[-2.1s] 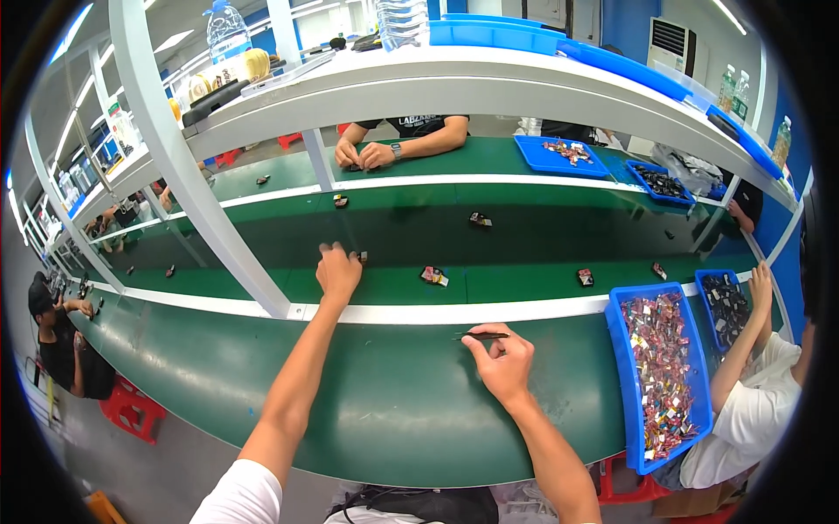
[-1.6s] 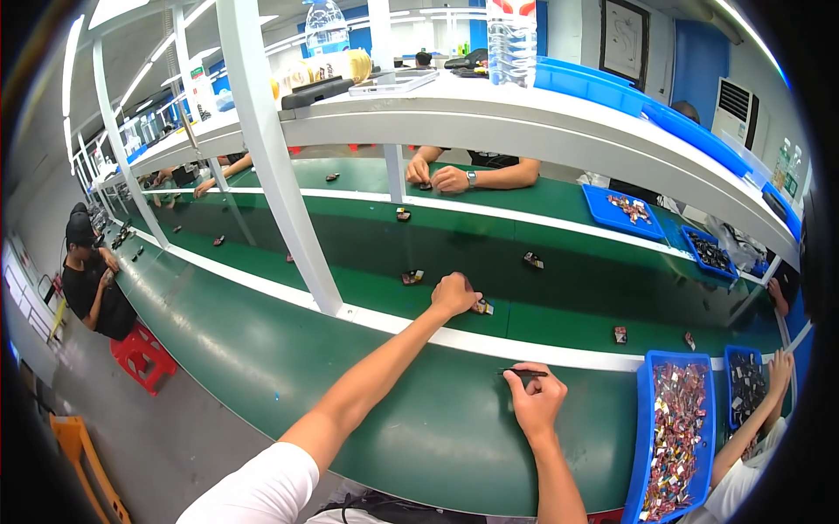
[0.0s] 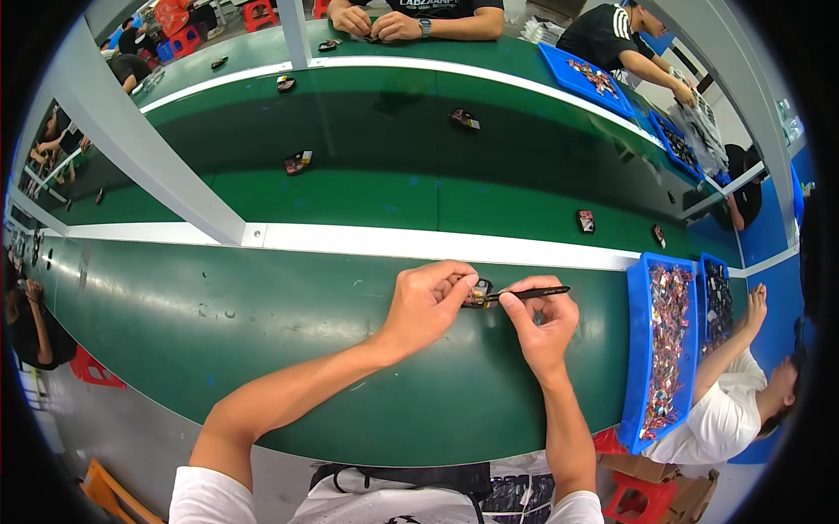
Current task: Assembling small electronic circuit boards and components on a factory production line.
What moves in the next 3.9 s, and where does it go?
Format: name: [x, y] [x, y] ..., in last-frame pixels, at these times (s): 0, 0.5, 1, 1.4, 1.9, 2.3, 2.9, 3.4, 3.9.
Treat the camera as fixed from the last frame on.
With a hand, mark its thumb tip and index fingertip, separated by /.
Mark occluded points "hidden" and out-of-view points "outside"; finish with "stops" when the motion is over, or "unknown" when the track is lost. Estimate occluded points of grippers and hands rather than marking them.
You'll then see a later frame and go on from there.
black tweezers: [530, 293] [530, 287] [529, 287] [530, 288] [530, 294] [531, 301] [533, 310] stops
right hand: [506, 294]/[516, 289] [508, 290]/[514, 284] [509, 290]/[515, 284] [508, 292]/[514, 286] [506, 295]/[516, 288] [504, 301]/[515, 298] [504, 304]/[513, 302] stops

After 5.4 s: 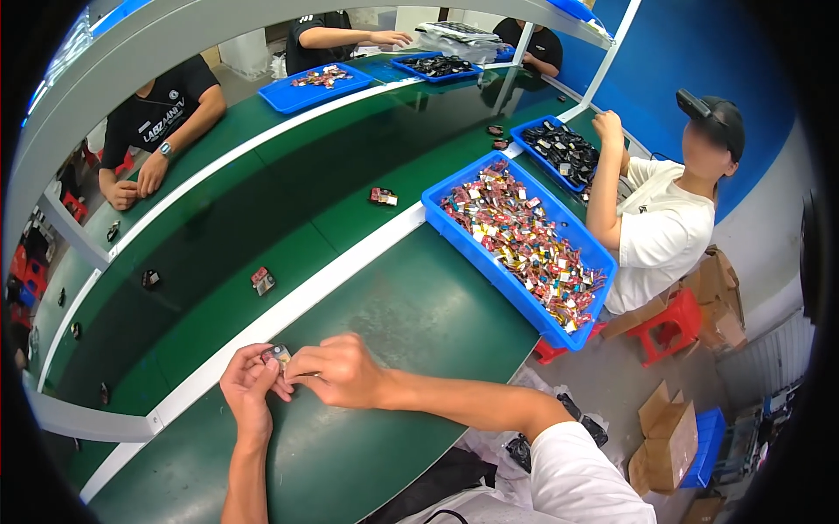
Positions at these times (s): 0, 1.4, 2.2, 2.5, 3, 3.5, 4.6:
black tweezers: [302, 373] [319, 325] [331, 305] [336, 312] [337, 325] [339, 322] [341, 316]
small black circuit module: [277, 359] [157, 348] stops
small black circuit module: [262, 280] [245, 295] [279, 348] [290, 356] [286, 350] [287, 350] [296, 347]
left hand: [272, 358]/[271, 348] [242, 280]/[238, 277] [271, 337]/[273, 330] [287, 345]/[288, 339] [288, 345]/[287, 338] [287, 345]/[288, 336] [298, 346]/[297, 333]
right hand: [297, 375]/[296, 375] [304, 334]/[310, 325] [317, 313]/[321, 304] [323, 320]/[327, 308] [323, 338]/[326, 326] [324, 332]/[328, 321] [327, 330]/[330, 323]

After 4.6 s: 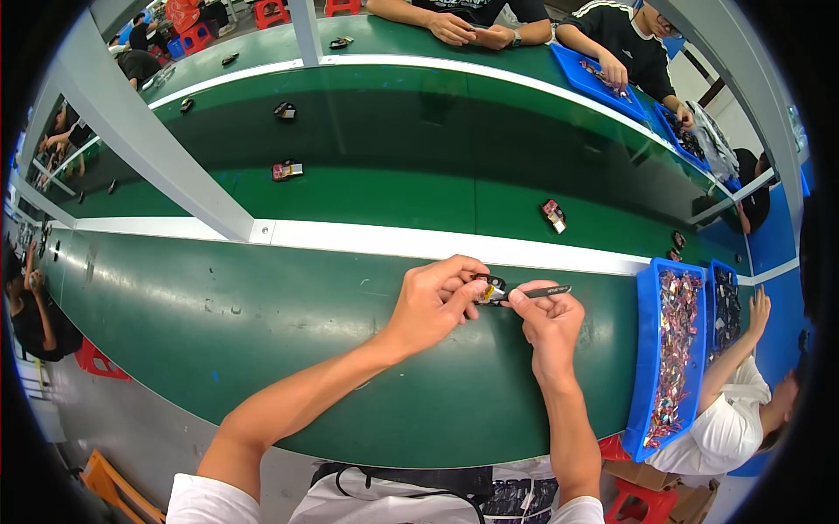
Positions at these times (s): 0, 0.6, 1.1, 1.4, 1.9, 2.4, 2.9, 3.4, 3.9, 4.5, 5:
black tweezers: [535, 293] [536, 296] [536, 307] [535, 310] [533, 309] [531, 313] [524, 320] [517, 317] [505, 317] [491, 306] [490, 304]
small black circuit module: [490, 290] [490, 292] [490, 295] [491, 293] [489, 293] [487, 292] [486, 291] [485, 289] [477, 289] [465, 279] [461, 277]
right hand: [514, 295]/[517, 290] [515, 297]/[520, 292] [509, 303]/[520, 300] [506, 306]/[515, 303] [505, 307]/[514, 305] [504, 308]/[514, 305] [498, 312]/[507, 310] [496, 308]/[502, 306] [485, 309]/[491, 309] [477, 304]/[484, 303] [474, 300]/[481, 298]

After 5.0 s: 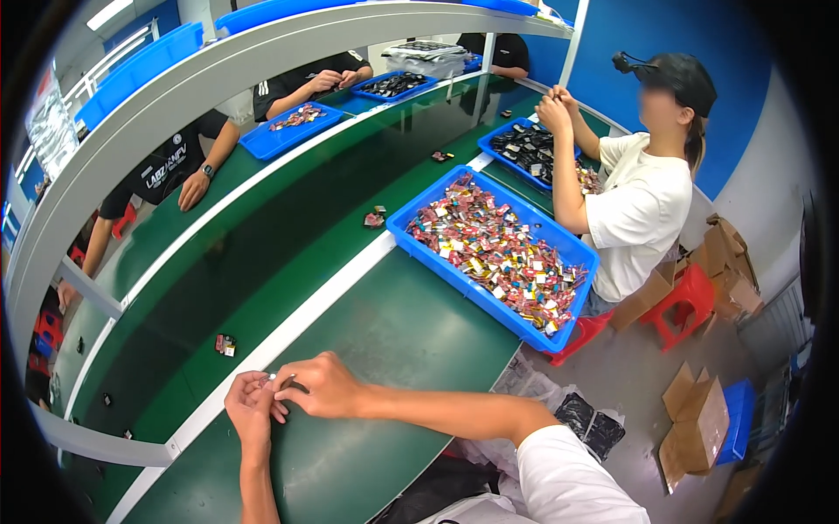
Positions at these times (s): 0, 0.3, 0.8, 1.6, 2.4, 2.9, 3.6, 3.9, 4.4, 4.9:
black tweezers: [292, 384] [309, 343] [306, 345] [292, 345] [318, 349] [319, 350] [319, 342] [318, 343] [321, 353] [319, 354]
small black circuit module: [271, 381] [202, 349] [180, 368] [153, 391] stops
small black circuit module: [225, 345] [225, 345] [225, 345] [229, 360] [277, 377] [280, 376] [287, 374] stops
left hand: [267, 382]/[264, 377] [199, 349]/[199, 348] [191, 336]/[189, 336] [213, 357]/[220, 355] [283, 369]/[287, 362] stops
right hand: [281, 391]/[281, 387] [291, 356]/[318, 361] [296, 354]/[299, 348] [286, 358]/[289, 346] [305, 363]/[307, 353] [307, 363]/[310, 355] [310, 355]/[312, 349] [308, 359]/[310, 351] [306, 368]/[308, 363] [305, 367]/[307, 361]

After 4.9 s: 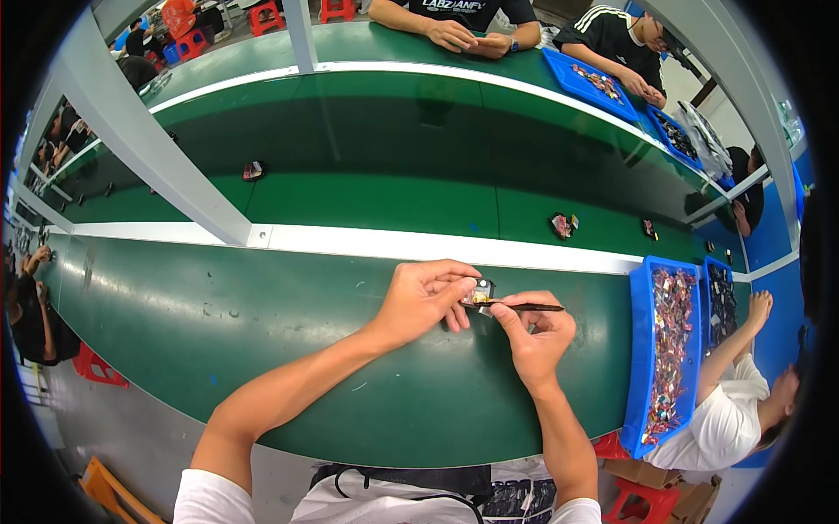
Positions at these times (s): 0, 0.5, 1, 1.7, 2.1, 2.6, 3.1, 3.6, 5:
black tweezers: [524, 307] [526, 310] [522, 319] [511, 301] [510, 293] [513, 287] [536, 280] [523, 301] [523, 299]
small black circuit module: [478, 295] [478, 295] [478, 295] [433, 225] [377, 175] [356, 176] stops
small black circuit module with battery: [562, 225] [562, 225] [562, 225] [562, 225] [562, 225] [499, 216] [459, 251] [462, 299] [467, 297]
right hand: [497, 304]/[506, 301] [497, 307]/[507, 302] [492, 310]/[498, 309] [494, 295]/[505, 295] [494, 290]/[506, 289] [495, 287]/[508, 286] [520, 279]/[529, 274] [500, 302]/[510, 299] [502, 301]/[510, 295]

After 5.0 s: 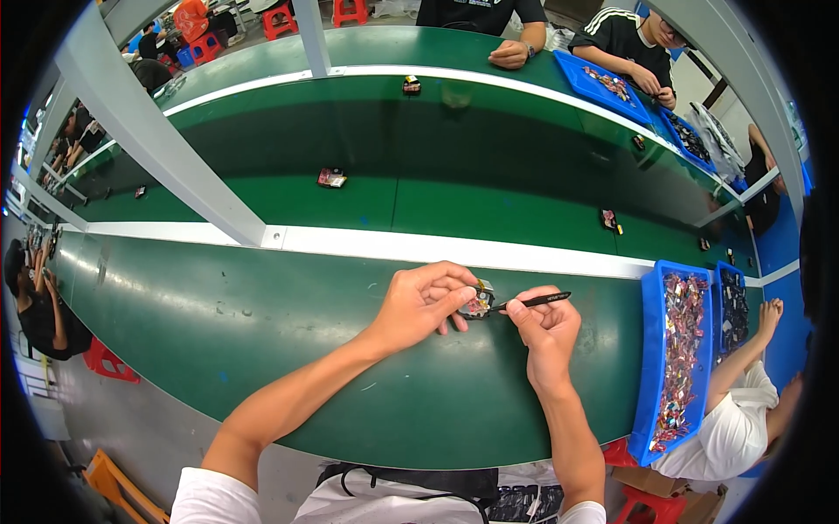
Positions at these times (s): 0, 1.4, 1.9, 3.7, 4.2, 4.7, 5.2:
black tweezers: [531, 303] [528, 316] [523, 321] [519, 323] [516, 329] [498, 344] [493, 340]
right hand: [510, 304]/[518, 298] [498, 314]/[509, 310] [492, 316]/[502, 313] [489, 318]/[498, 313] [486, 322]/[495, 319] [482, 324]/[480, 327] [478, 321]/[476, 325]

